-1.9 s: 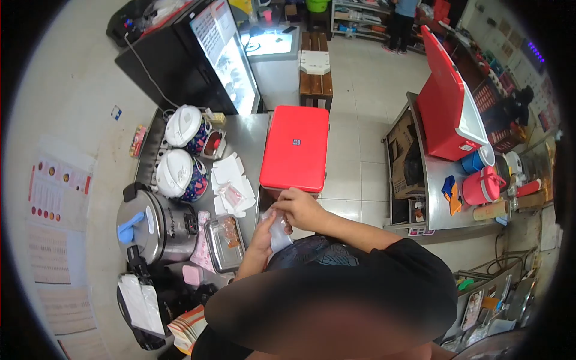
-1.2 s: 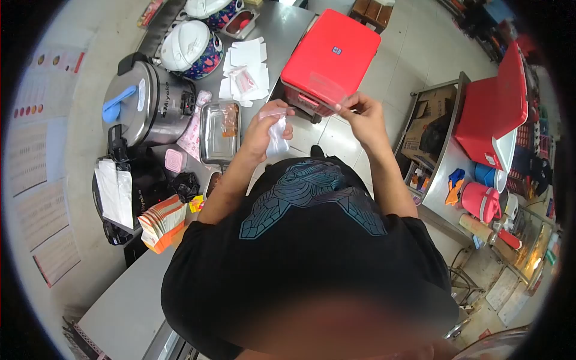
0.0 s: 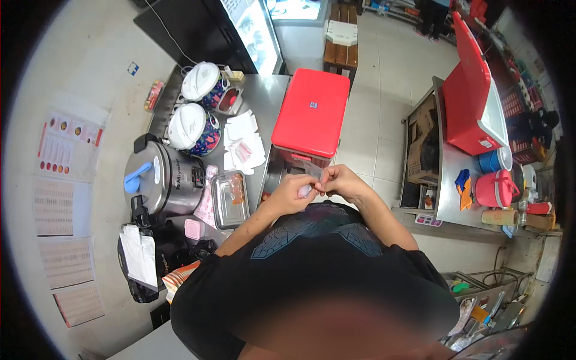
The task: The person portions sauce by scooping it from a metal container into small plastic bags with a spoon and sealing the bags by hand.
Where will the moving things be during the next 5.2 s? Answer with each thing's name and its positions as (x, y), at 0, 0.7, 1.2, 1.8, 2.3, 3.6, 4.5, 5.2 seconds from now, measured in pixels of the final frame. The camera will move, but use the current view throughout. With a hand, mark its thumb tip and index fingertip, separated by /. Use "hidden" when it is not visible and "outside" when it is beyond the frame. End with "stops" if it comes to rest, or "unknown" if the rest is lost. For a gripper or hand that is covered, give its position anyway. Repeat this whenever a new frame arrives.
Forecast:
bunch of empty clear plastic bags: (304, 191) (315, 186) (315, 191) (295, 183) (252, 204) (224, 287) (227, 276) (228, 277)
small clear zip bag: (311, 169) (311, 168) (314, 174) (309, 165) (272, 189) (221, 280) (226, 270) (227, 271)
long black spoon: hidden hidden hidden hidden hidden (225, 257) (233, 242) (240, 242)
left hand: (317, 191)/(320, 186) (317, 186)/(314, 180) (320, 191)/(314, 187) (305, 168)/(303, 165) (254, 188)/(255, 188) (225, 281)/(221, 277) (228, 271)/(226, 266) (229, 271)/(228, 267)
right hand: (316, 186)/(323, 186) (320, 179)/(322, 180) (320, 186)/(321, 189) (322, 171)/(316, 169) (286, 194)/(288, 183) (225, 250)/(222, 251) (231, 233)/(233, 232) (238, 230)/(239, 230)

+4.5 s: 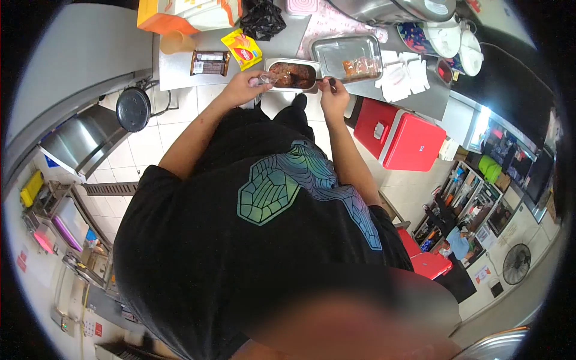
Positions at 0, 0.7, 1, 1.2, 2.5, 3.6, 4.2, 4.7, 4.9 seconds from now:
bunch of empty clear plastic bags: (255, 82) (250, 82) (249, 82) (249, 83) (255, 79) (281, 75) (282, 73) (281, 70) (284, 68)
small clear zip bag: (266, 79) (261, 78) (260, 78) (260, 78) (265, 77) (297, 69) (296, 67) (296, 64) (298, 62)
long black spoon: (308, 79) (301, 82) (302, 82) (299, 81) (315, 81) (316, 83) (325, 84) (327, 83) (331, 84)
left hand: (270, 87)/(271, 76) (267, 86)/(265, 76) (266, 87)/(265, 78) (266, 87)/(264, 78) (266, 85)/(264, 68) (293, 77)/(293, 56) (301, 76)/(295, 54) (302, 73)/(296, 53) (304, 72)/(297, 53)
right hand: (325, 80)/(324, 79) (323, 82)/(321, 83) (323, 82)/(322, 82) (317, 81)/(315, 82) (334, 84)/(332, 82) (333, 97)/(331, 91) (353, 113)/(352, 109) (362, 112)/(362, 112) (366, 115)/(367, 114)

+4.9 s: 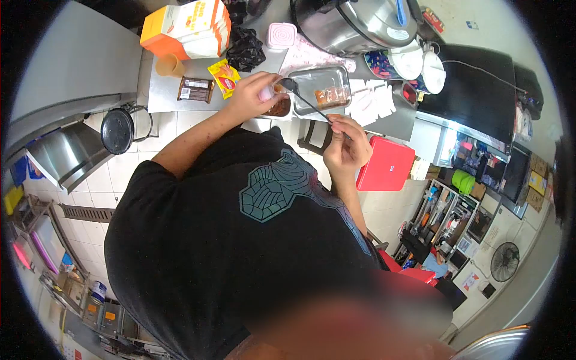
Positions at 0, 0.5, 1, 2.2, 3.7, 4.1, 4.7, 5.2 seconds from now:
bunch of empty clear plastic bags: (266, 93) (264, 92) (263, 88) (247, 83) (302, 94) (310, 105) (321, 120) (275, 85)
small clear zip bag: (279, 87) (278, 87) (277, 84) (263, 77) (342, 114) (348, 126) (350, 135) (351, 108)
long black spoon: (307, 102) (307, 101) (306, 98) (297, 107) (292, 109) stops
left hand: (283, 96)/(279, 79) (282, 95)/(276, 77) (280, 93)/(275, 73) (267, 87)/(263, 67) (339, 95)/(338, 89) (344, 114)/(343, 108) (349, 132)/(352, 128) (302, 70)/(302, 62)
right hand: (336, 126)/(337, 124) (337, 123)/(338, 124) (338, 117)/(338, 122) (318, 111)/(318, 110) (363, 123)/(363, 116) (361, 132)/(363, 129) (360, 140)/(362, 136) (368, 109)/(364, 106)

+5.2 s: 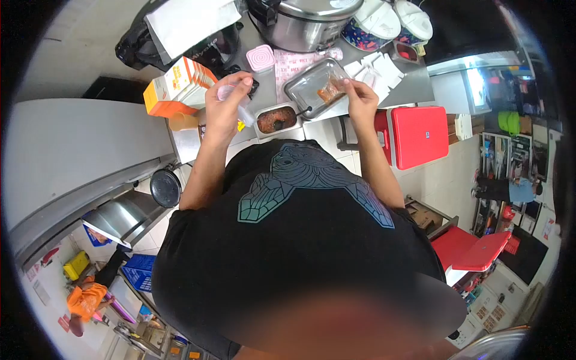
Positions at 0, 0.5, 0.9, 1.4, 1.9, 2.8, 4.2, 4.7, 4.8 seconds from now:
bunch of empty clear plastic bags: (236, 103) (246, 123) (258, 124) (257, 124) (260, 118) (275, 120) (341, 148) (417, 196) (421, 201)
small clear zip bag: (331, 89) (333, 91) (330, 92) (326, 95) (331, 93) (337, 83) (388, 107) hidden hidden
small clear zip bag: hidden hidden hidden hidden hidden hidden (360, 152) (424, 204) (426, 210)
left hand: (247, 81)/(248, 75) (242, 110)/(259, 87) (259, 107)/(275, 86) (256, 114)/(268, 95) (259, 107)/(268, 89) (277, 109)/(290, 86) (353, 159)/(353, 155) (419, 207)/(417, 202) (423, 211)/(420, 206)
right hand: (346, 82)/(343, 81) (340, 88)/(357, 86) (333, 96)/(342, 81) (333, 92)/(342, 83) (338, 85)/(342, 84) (337, 71)/(340, 69) (354, 169)/(359, 170) (412, 214)/(417, 211) (415, 218)/(420, 215)

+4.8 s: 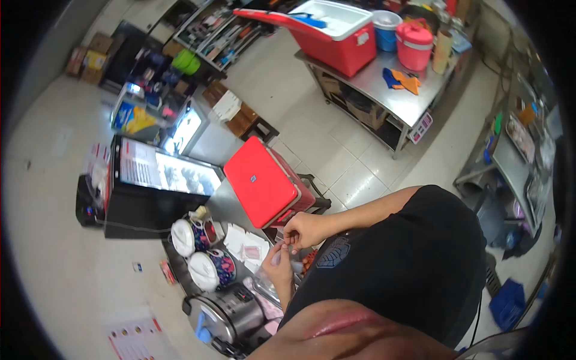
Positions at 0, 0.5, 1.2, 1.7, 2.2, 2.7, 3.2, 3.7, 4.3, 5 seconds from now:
bunch of empty clear plastic bags: (276, 257) (291, 213) (283, 230) (277, 225) (288, 217) (295, 220) (296, 218) (287, 224) (288, 231) (279, 256)
small clear zip bag: (282, 238) (297, 194) (289, 205) (289, 192) (298, 199) (290, 203) (291, 209) (284, 210) (285, 213) (287, 243)
left hand: (284, 244)/(284, 243) (301, 202)/(299, 202) (293, 219)/(294, 221) (287, 210)/(286, 219) (295, 204)/(294, 206) (287, 202)/(295, 199) (282, 206)/(289, 206) (281, 210)/(279, 212) (285, 214)/(284, 213) (269, 238)/(281, 240)
right hand: (294, 251)/(290, 242) (305, 200)/(310, 196) (295, 222)/(298, 221) (298, 194)/(293, 189) (302, 204)/(300, 196) (299, 202)/(299, 197) (295, 209)/(293, 210) (292, 216)/(293, 214) (295, 215)/(292, 213) (283, 227)/(288, 236)

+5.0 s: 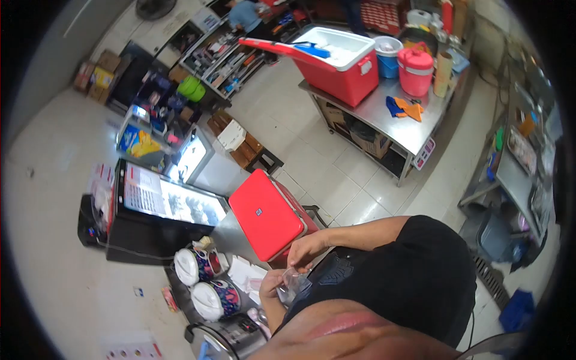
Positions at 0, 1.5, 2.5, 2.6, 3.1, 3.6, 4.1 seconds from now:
bunch of empty clear plastic bags: (286, 292) outside outside outside outside outside outside
small clear zip bag: (295, 280) outside (336, 359) (333, 357) (325, 359) outside outside
left hand: (276, 275)/(288, 277) outside outside/(334, 355) (331, 359)/(333, 354) outside/(327, 357) outside outside
right hand: (292, 266)/(296, 274) (302, 344)/(301, 342) (300, 346)/(299, 345) (299, 344)/(299, 342) (304, 338)/(307, 336) (302, 336)/(304, 335) (300, 337)/(302, 336)

